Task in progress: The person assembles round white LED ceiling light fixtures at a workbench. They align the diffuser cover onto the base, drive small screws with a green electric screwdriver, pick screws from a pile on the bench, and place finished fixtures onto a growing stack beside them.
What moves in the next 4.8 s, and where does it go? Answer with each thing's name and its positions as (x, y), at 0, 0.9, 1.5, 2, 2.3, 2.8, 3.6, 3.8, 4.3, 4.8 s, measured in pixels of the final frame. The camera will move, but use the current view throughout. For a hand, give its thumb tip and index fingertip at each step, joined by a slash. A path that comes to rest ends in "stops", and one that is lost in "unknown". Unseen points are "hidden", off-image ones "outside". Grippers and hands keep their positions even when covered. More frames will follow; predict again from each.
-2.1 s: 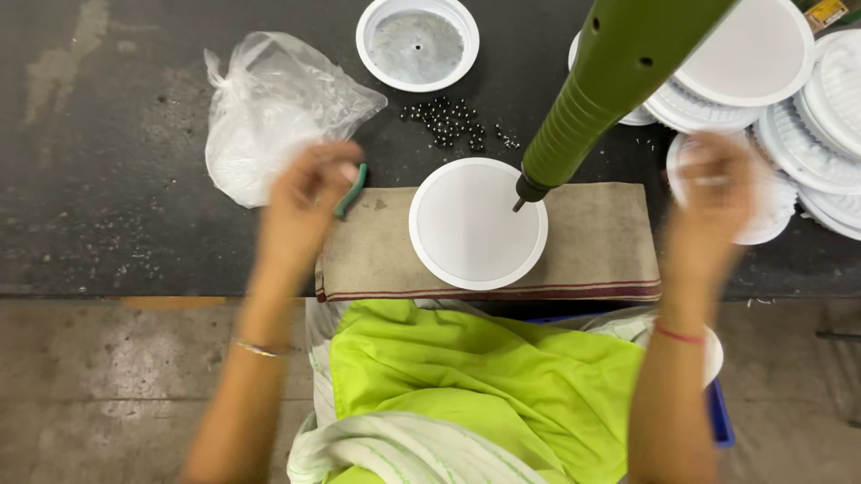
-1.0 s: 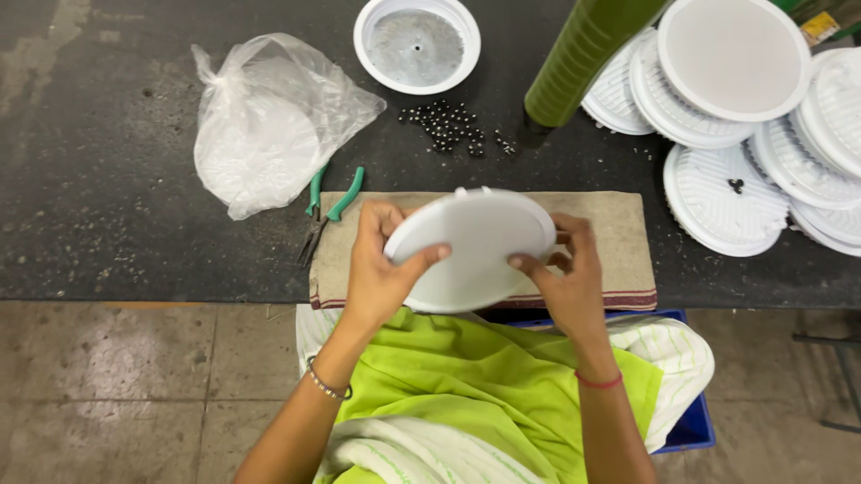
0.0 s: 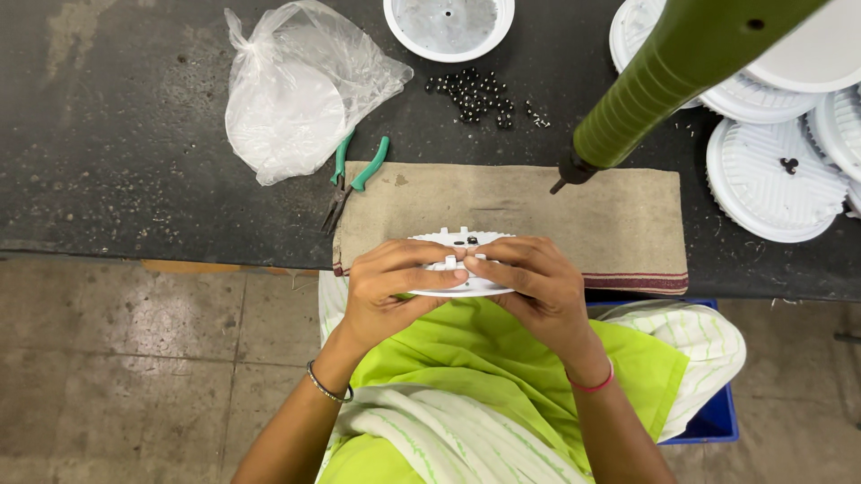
round white LED light fixture: (461, 265) (470, 104) (465, 74) (479, 75) (479, 68) (444, 68) (485, 137) (477, 136) (472, 130) (464, 133)
small metal screw: hidden hidden hidden hidden hidden hidden hidden hidden (571, 97) (468, 114)
left hand: (448, 301)/(457, 281) (464, 109)/(471, 84) (460, 69)/(463, 45) (476, 73)/(480, 49) (474, 68)/(478, 45) (426, 33)/(416, 23) (484, 141)/(499, 125) (470, 144)/(484, 126) (463, 132)/(472, 113) (455, 138)/(450, 106)
right hand: (486, 299)/(472, 270) (487, 112)/(481, 76) (482, 76)/(476, 36) (494, 78)/(489, 41) (495, 68)/(492, 32) (461, 111)/(514, 56) (542, 65)/(547, 58) (535, 66)/(540, 59) (575, 94)/(575, 90) (481, 122)/(473, 110)

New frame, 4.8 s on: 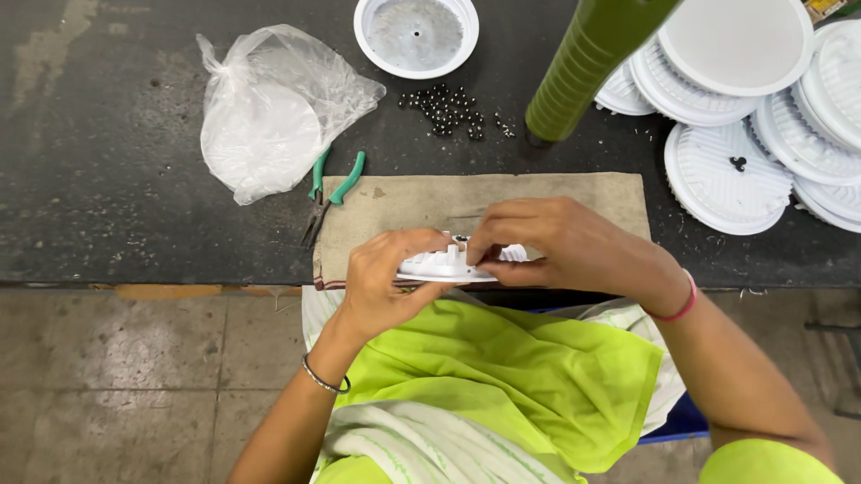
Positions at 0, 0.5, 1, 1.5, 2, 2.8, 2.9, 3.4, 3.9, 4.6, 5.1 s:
round white LED light fixture: (460, 262) (497, 204) (513, 141) (532, 148) (509, 172) (494, 215) (484, 222) (463, 263) (471, 294) (475, 295) (476, 273)
green electric screwdriver: (589, 60) (589, 60) (589, 60) (589, 60) (589, 60) (589, 60) (589, 60) (640, 156) (638, 291) (632, 312) (603, 263)
small metal screw: (470, 265) (502, 206) hidden hidden hidden hidden hidden hidden hidden hidden hidden
left hand: (450, 280)/(440, 244) (482, 223)/(473, 186) (500, 161)/(495, 127) (516, 169)/(519, 135) (494, 196)/(498, 166) (491, 231)/(487, 205) (481, 237)/(477, 211) (458, 278)/(462, 258) (470, 306)/(475, 288) (476, 308)/(469, 284) (476, 284)/(466, 247)
right hand: (491, 275)/(478, 262) (519, 216)/(508, 203) (539, 142)/(527, 133) (557, 150)/(546, 147) (531, 181)/(518, 173) (551, 195)/(540, 176) (589, 117)/(614, 87) (590, 132)/(596, 160) (579, 263)/(583, 277) (574, 274)/(583, 288) (543, 236)/(555, 257)

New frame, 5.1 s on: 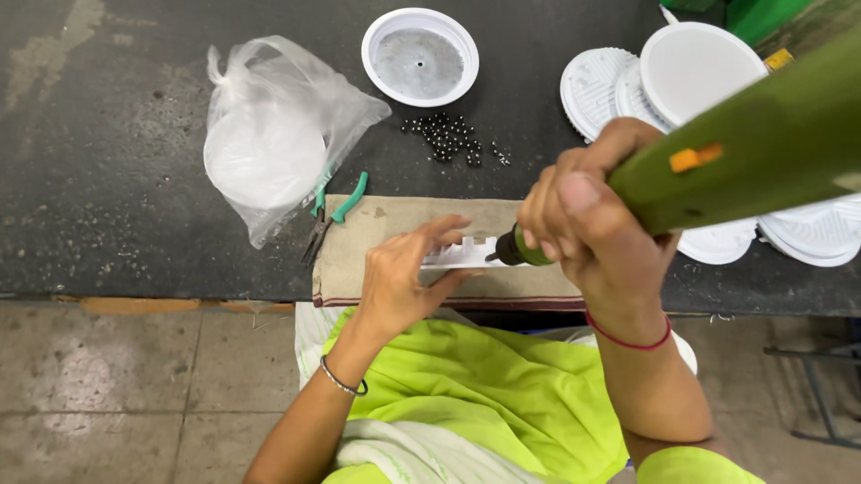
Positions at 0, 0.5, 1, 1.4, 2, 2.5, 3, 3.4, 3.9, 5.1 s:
round white LED light fixture: (471, 254) (478, 252) (469, 194) (478, 221) (463, 210) (485, 189) (515, 162) (514, 163) (518, 162) (508, 139)
green electric screwdriver: (700, 168) (621, 107) (563, 61) (563, 61) (563, 61) (563, 61) (563, 61) (563, 61) (563, 61) outside
small metal screw: hidden hidden hidden hidden hidden hidden (528, 108) (564, 98) (523, 163) (511, 141)
left hand: (470, 269)/(460, 219) (470, 262)/(470, 236) (434, 194)/(408, 168) (472, 244)/(477, 212) (448, 228)/(460, 214) (466, 210)/(481, 190) (496, 181)/(513, 158) (497, 178)/(507, 151) (500, 179)/(507, 144) (497, 154)/(504, 128)
right hand: (577, 171)/(589, 204) (578, 119)/(584, 91) (490, 225)/(493, 206) (499, 237)/(499, 204) (601, 174)/(604, 168) (556, 134)/(558, 128) (533, 112)/(534, 107) (570, 97)/(569, 92) (536, 169)/(528, 158) outside

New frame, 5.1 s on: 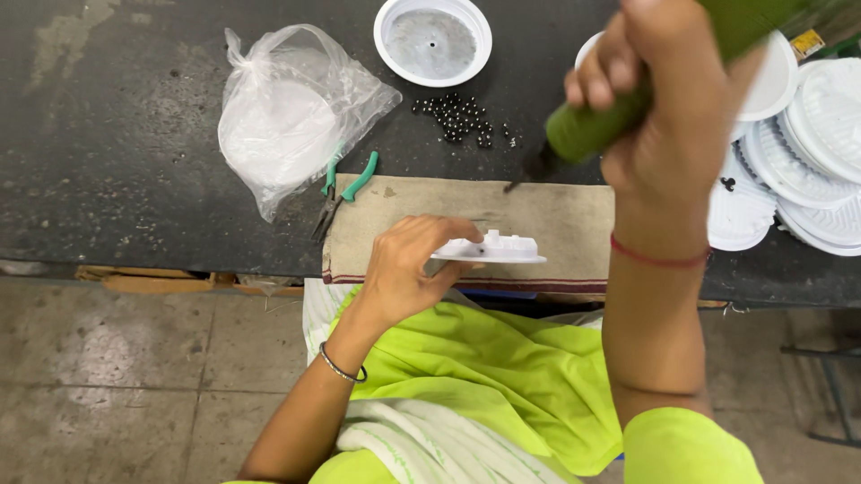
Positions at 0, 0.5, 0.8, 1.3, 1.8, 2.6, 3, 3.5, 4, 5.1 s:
round white LED light fixture: (476, 249) (489, 232) (497, 226) (502, 206) (507, 204) (476, 154) (468, 126) (460, 120) (465, 128) (447, 105)
green electric screwdriver: (673, 67) (744, 81) (776, 48) outside outside outside outside outside outside outside
small metal screw: (480, 253) hidden hidden hidden hidden (461, 169) (453, 142) (436, 128) (449, 133) hidden
left hand: (463, 264)/(470, 238) (477, 246)/(486, 221) (487, 239)/(493, 216) (499, 223)/(483, 171) (502, 218)/(495, 157) (454, 167)/(463, 149) (449, 143)/(457, 119) (439, 136)/(435, 107) (455, 145)/(447, 113) (438, 129)/(452, 98)
right hand: (644, 6)/(636, 50) (664, 101)/(651, 142) (664, 100)/(657, 130) (658, 65)/(658, 98) (606, 89)/(624, 114) outside outside outside outside (759, 1)/outside

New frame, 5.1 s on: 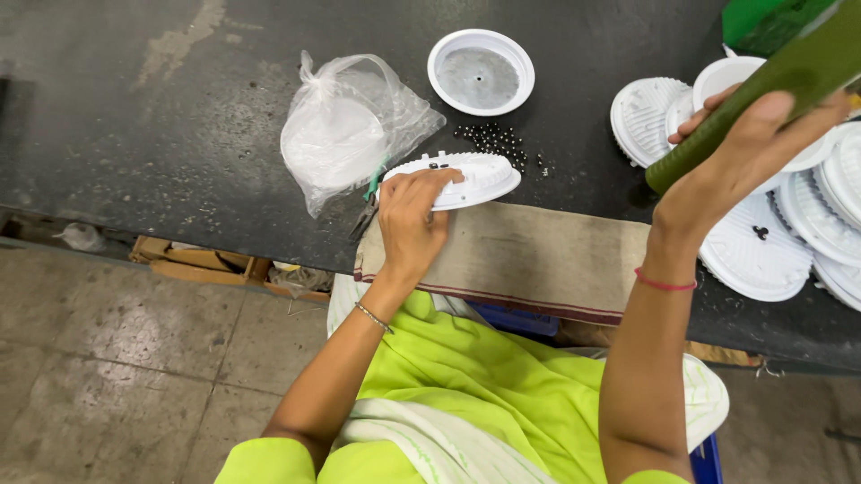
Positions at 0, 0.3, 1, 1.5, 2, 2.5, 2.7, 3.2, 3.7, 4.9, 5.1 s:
round white LED light fixture: (451, 181) (451, 161) (498, 197) (514, 228) (511, 224) (511, 228) (500, 232) (487, 244) (474, 246) (483, 279) (491, 276)
green electric screwdriver: (753, 105) (738, 112) (740, 88) (747, 149) (749, 152) (741, 166) (730, 163) (725, 172) (719, 100) (563, 115) (563, 115)
left hand: (440, 202)/(455, 177) (440, 177)/(439, 152) (488, 209)/(491, 180) (499, 240)/(514, 209) (500, 236)/(514, 202) (500, 239)/(513, 208) (487, 244)/(502, 213) (479, 257)/(490, 225) (467, 260)/(471, 208) (464, 283)/(467, 244) (468, 282)/(470, 244)
right hand: (783, 121)/(829, 76) (726, 139)/(769, 88) (792, 111)/(718, 71) (708, 93)/(700, 112) (720, 100)/(725, 104) (691, 107)/(695, 117) (660, 112)/(680, 85) (672, 126)/(681, 127) (637, 105)/(700, 64) (592, 230)/(593, 221) (582, 200)/(584, 187)

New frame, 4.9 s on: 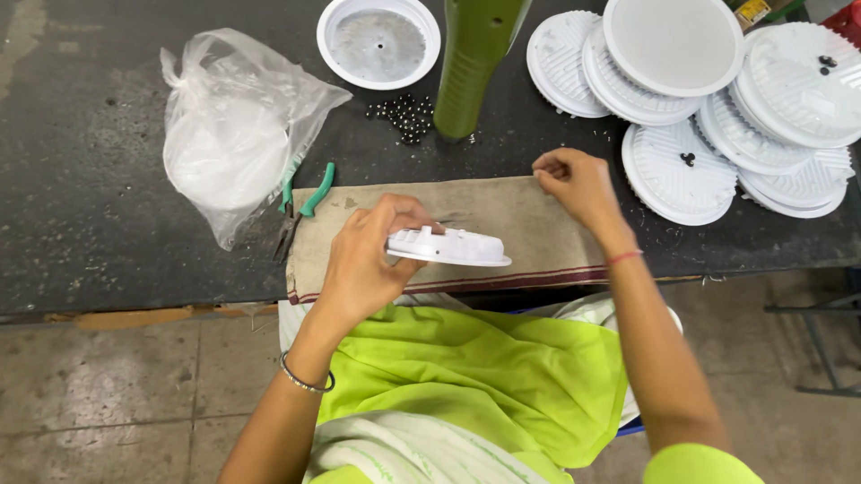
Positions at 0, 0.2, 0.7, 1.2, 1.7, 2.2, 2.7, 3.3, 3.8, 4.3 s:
round white LED light fixture: (443, 247) (450, 242) (458, 236) (461, 230) (466, 233) (467, 236) (469, 224) (467, 214) (455, 198) (452, 190)
green electric screwdriver: (474, 56) (474, 56) (474, 56) (474, 56) (474, 56) (474, 56) (474, 56) (474, 56) (513, 28) (556, 30)
small metal screw: hidden hidden (477, 139) (565, 159) (471, 234) (469, 239) (474, 228) (470, 218) (455, 196) (453, 190)
left hand: (424, 256)/(418, 215) (429, 253)/(421, 215) (446, 246)/(431, 213) (448, 240)/(452, 216) (464, 244)/(458, 215) (458, 246)/(461, 216) (468, 238)/(463, 207) (465, 228)/(457, 195) (453, 211)/(440, 182) (454, 204)/(440, 175)
right hand: (540, 173)/(539, 163) (525, 145)/(525, 131) (481, 136)/(476, 131) (564, 165)/(560, 158) (480, 238)/(469, 225) (491, 244)/(468, 237) (491, 233)/(480, 219) (493, 196)/(487, 179) outside (523, 37)/outside

